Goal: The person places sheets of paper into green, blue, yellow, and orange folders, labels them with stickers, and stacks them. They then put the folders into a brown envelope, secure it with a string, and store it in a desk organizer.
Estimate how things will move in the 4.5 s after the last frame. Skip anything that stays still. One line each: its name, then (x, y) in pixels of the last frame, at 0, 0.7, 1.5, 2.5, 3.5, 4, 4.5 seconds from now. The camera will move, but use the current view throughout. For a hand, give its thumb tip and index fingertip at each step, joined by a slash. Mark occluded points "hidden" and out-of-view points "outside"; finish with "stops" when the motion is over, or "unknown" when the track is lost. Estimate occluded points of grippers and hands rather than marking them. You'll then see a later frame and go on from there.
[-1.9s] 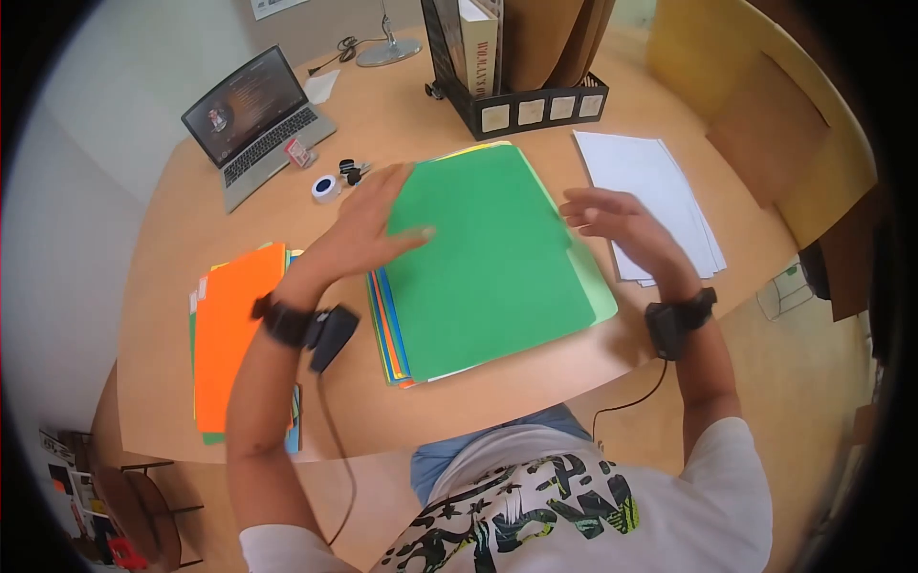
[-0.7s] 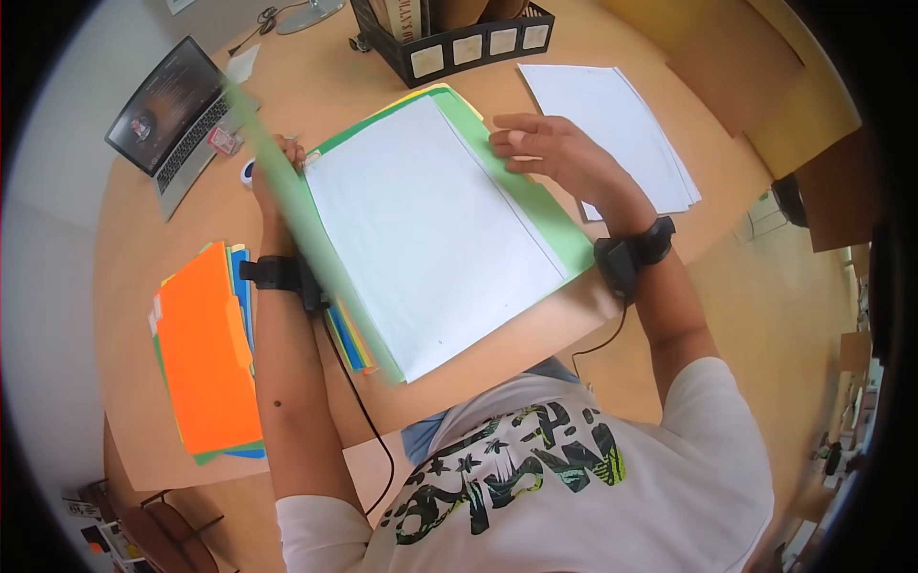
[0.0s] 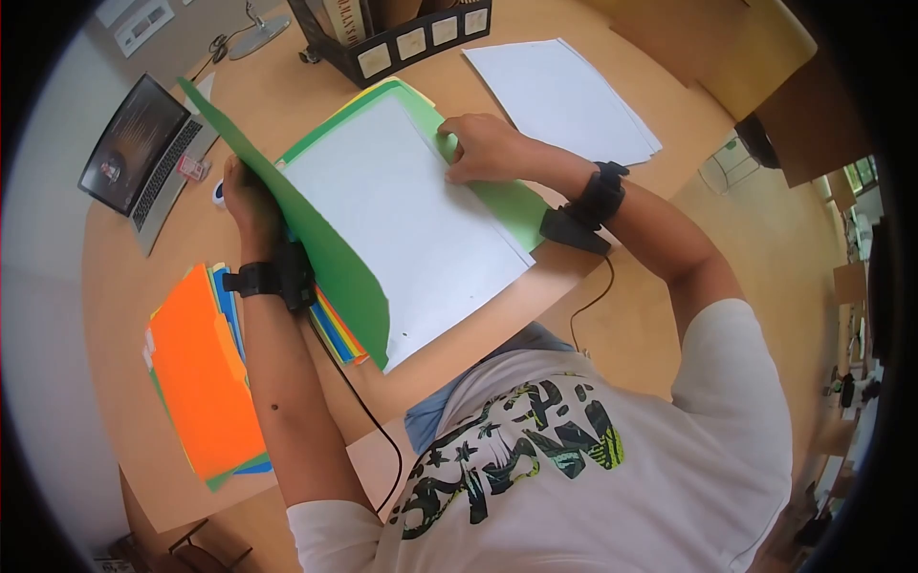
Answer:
green folder: (366, 241) (394, 220) (222, 339) (193, 389) stops
white paper sheets: (402, 229) (550, 99) stops
green folder: hidden hidden (401, 206) (401, 206) (342, 199) (335, 257) (324, 258)
white paper sheets with faint marks: hidden hidden hidden hidden (449, 235) (449, 235) (387, 194)
left hand: (240, 162)/(247, 163) (236, 157)/(248, 163) (156, 210)/(144, 229) (298, 180)/(268, 140) (260, 148)/(265, 134) (219, 192)/(231, 194) (213, 197)/(227, 198)
right hand: (458, 173)/(448, 135) (597, 77)/(597, 59) (597, 98)/(586, 88) (474, 122)/(460, 114) (391, 90)/(331, 139) (454, 116)/(446, 114) (450, 149)/(453, 109)

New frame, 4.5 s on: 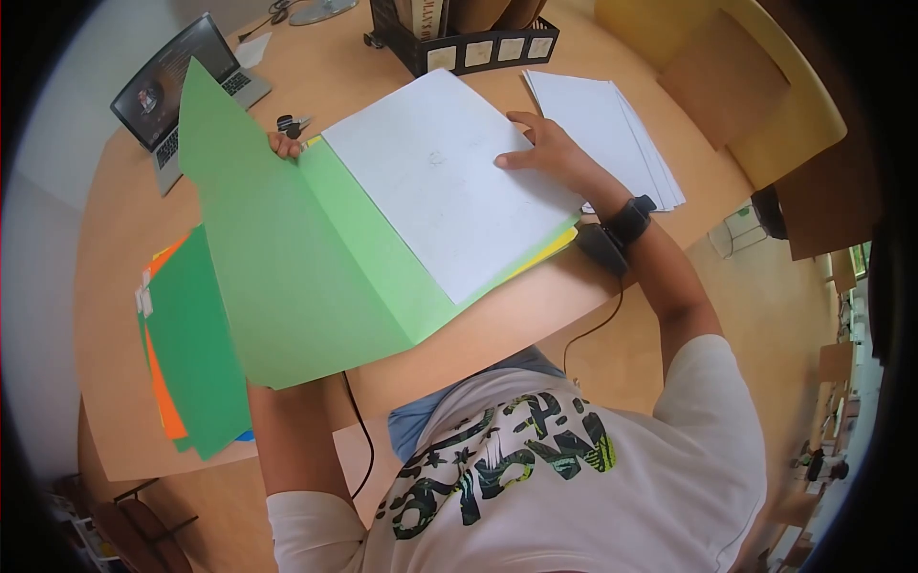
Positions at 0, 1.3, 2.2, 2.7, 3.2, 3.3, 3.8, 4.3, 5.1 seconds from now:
green folder: (351, 236) (218, 331) (191, 335) stops
white paper sheets with faint marks: (448, 183) (614, 136) (614, 136) (614, 136) (614, 136) (614, 136) (614, 136) (614, 136) hidden
yellow folder: hidden (442, 205) (442, 205) (453, 206) (447, 186) (437, 180) (353, 237) (352, 244) (385, 239)
white paper sheets: hidden hidden hidden hidden (521, 261) (521, 261) (521, 261) (442, 214) (580, 124)
left hand: (253, 149)/(266, 154) (138, 218)/(130, 242) (367, 134)/(343, 105) (381, 154)/(349, 119) (351, 127)/(338, 109) (336, 121)/(331, 105) (269, 129)/(286, 121) (253, 142)/(278, 134) (263, 123)/(290, 114)
right hand: (500, 160)/(507, 124) (616, 143)/(613, 126) (534, 153)/(525, 139) (532, 125)/(512, 124) (503, 97)/(466, 55) (483, 94)/(441, 49) (491, 142)/(488, 115) (488, 165)/(474, 105) (620, 118)/(612, 117)

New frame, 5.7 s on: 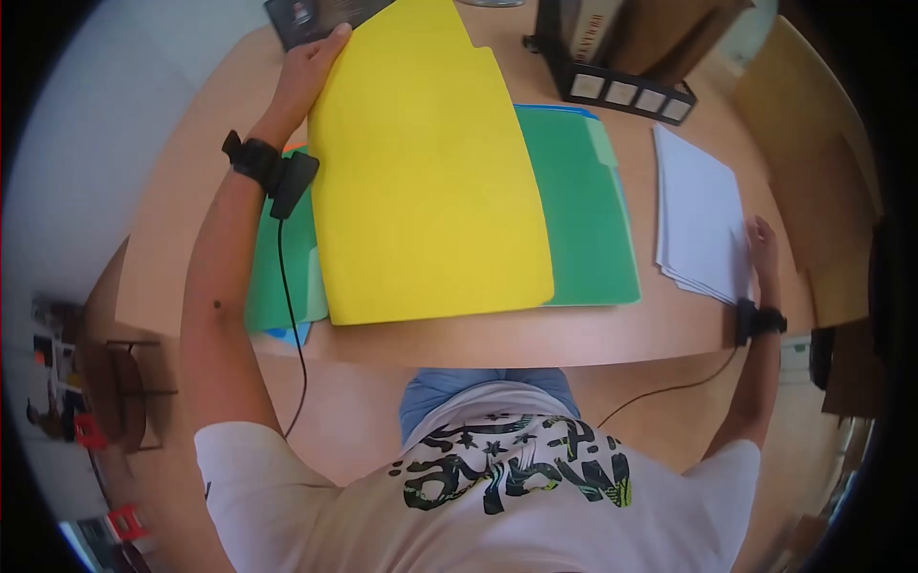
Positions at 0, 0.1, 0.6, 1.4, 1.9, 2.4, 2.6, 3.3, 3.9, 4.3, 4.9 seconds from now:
yellow folder: (423, 179) (360, 178) (295, 242) (262, 238) (262, 238) (262, 238) (262, 238) (262, 238) (262, 238) (262, 238) hidden
green folder: (577, 212) (577, 212) (577, 212) (577, 212) (556, 204) (467, 209) (461, 208) (496, 208) (523, 217) (463, 185) (277, 258)
white paper sheets: hidden hidden hidden hidden hidden (542, 227) (535, 228) (696, 202) (697, 221) (709, 215) (709, 215)
left hand: (343, 32)/(346, 54) (300, 54)/(298, 78) (295, 145)/(288, 125) (500, 121)/(494, 90) (506, 111)/(499, 95) (420, 93)/(445, 91) (417, 94)/(443, 90) (414, 95)/(450, 87) (443, 89)/(452, 97) (411, 58)/(388, 63) (264, 162)/(255, 149)
right hand: (749, 222)/(755, 218) (761, 229)/(762, 224) (659, 219)/(654, 201) (619, 160)/(613, 149) (659, 121)/(625, 106) (633, 167)/(622, 158) (622, 178)/(610, 174) (731, 231)/(728, 231) (732, 240)/(745, 237) (687, 192)/(687, 177) (631, 163)/(626, 156)

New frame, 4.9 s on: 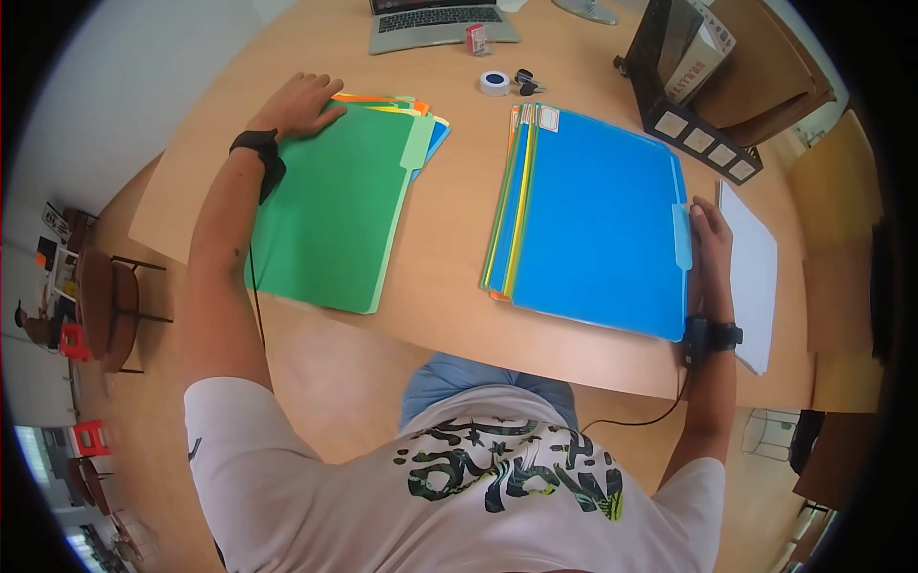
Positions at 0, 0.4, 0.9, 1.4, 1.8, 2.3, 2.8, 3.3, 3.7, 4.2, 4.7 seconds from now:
green folder: (333, 208) (373, 171) stops
blue folder: (602, 222) (602, 222) (601, 235) (610, 236) (622, 227) (583, 224) (520, 210) (517, 210) (541, 221) (546, 214) (544, 211)
white paper sheets: hidden hidden hidden hidden (671, 311) (671, 311) (629, 230) (660, 219) (747, 276) (735, 280) (746, 278)
left hand: (339, 107)/(332, 92) (420, 206)/(442, 147) (552, 179)/(581, 139) (609, 144)/(600, 123) (606, 128)/(603, 115) (554, 80)/(559, 91) (518, 73)/(542, 83) (523, 75)/(544, 86) (530, 77)/(547, 87) (536, 79)/(556, 91) (543, 83)/(563, 95)
right hand: (696, 208)/(691, 200) (693, 209)/(685, 204) (696, 213)/(684, 211) (712, 222)/(695, 212) (739, 225)/(712, 186) (722, 234)/(712, 216) (691, 242)/(681, 231) (702, 238)/(694, 234) (769, 300)/(766, 301) (764, 299)/(772, 300) (708, 331)/(719, 303)

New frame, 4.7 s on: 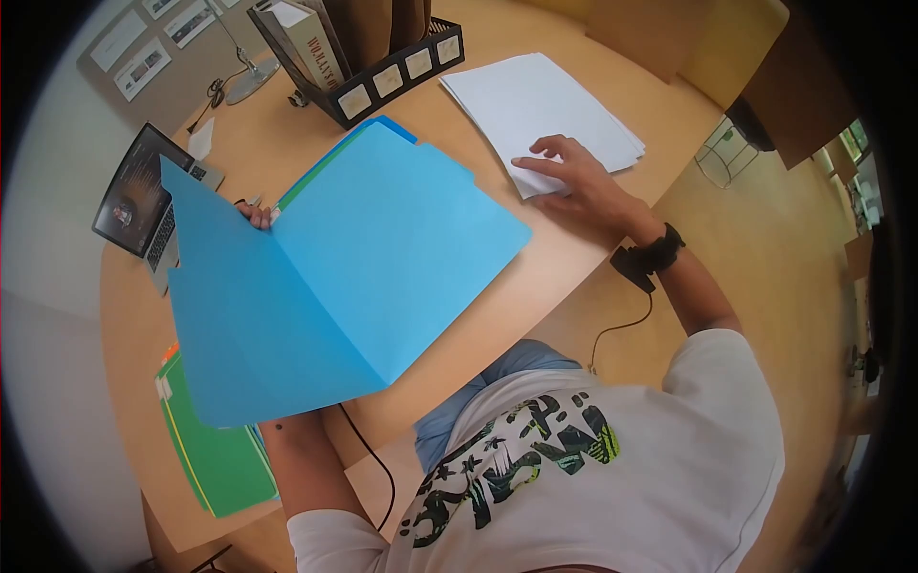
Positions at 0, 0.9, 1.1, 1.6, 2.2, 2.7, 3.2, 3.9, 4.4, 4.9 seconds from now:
blue folder: (344, 279) (359, 265) (371, 244) (353, 265) (357, 284) (360, 285) (288, 309) (224, 407) (210, 400) (210, 400)
green folder: hidden hidden hidden hidden hidden hidden (385, 253) (385, 253) (385, 253) (408, 244)
left hand: (231, 221)/(250, 209) (242, 204)/(256, 207) (252, 199)/(262, 218) (288, 197)/(279, 212) (315, 199)/(299, 204) (313, 201)/(300, 205) (235, 178)/(228, 192) (201, 346)/(184, 328) (250, 340)/(240, 286) (333, 202)/(305, 180)
right hand: (543, 205)/(523, 176) (472, 137)/(473, 146) (429, 143)/(444, 148) (432, 163)/(440, 161) (428, 164)/(422, 151) (421, 151)/(409, 146) (410, 161)/(401, 171) (412, 194)/(406, 191) (414, 185)/(408, 178) (438, 139)/(432, 137)

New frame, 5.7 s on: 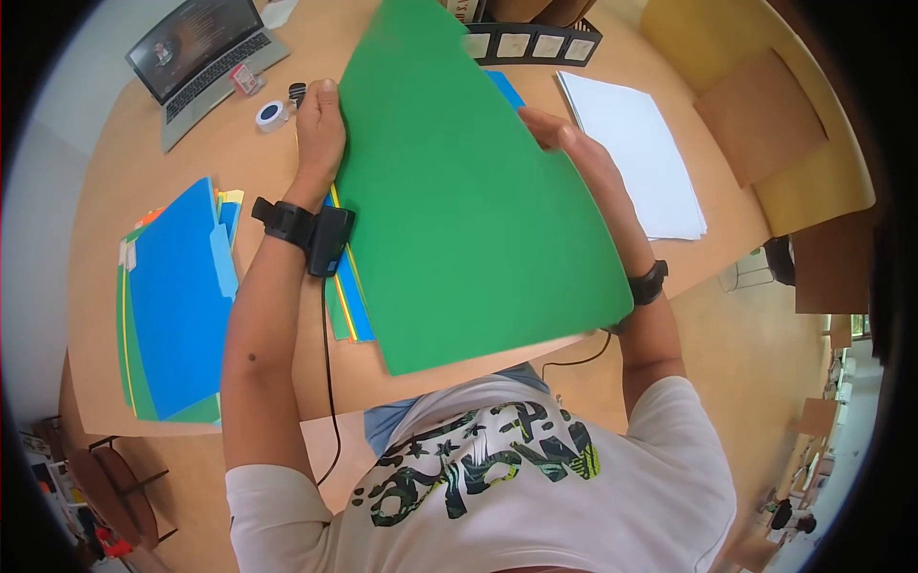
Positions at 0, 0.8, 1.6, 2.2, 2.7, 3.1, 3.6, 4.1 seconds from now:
green folder: (466, 208) (393, 253) (438, 235) (452, 237) (463, 221) (460, 237) (457, 242) (461, 254)
white paper sheets: hidden (458, 229) (631, 153) (635, 162) stops
left hand: (328, 81)/(339, 99) (286, 92)/(307, 110) (302, 81)/(317, 109) (319, 83)/(325, 104) (365, 94)/(357, 118) (389, 121)/(371, 119) (408, 156)/(376, 118) (414, 159)/(364, 131)
right hand: (569, 129)/(525, 114) (545, 207)/(542, 159) (674, 169)/(678, 155) (620, 137)/(607, 119) (523, 126)/(518, 153) (525, 127)/(513, 151) (501, 176)/(510, 133) (501, 183)/(510, 122)

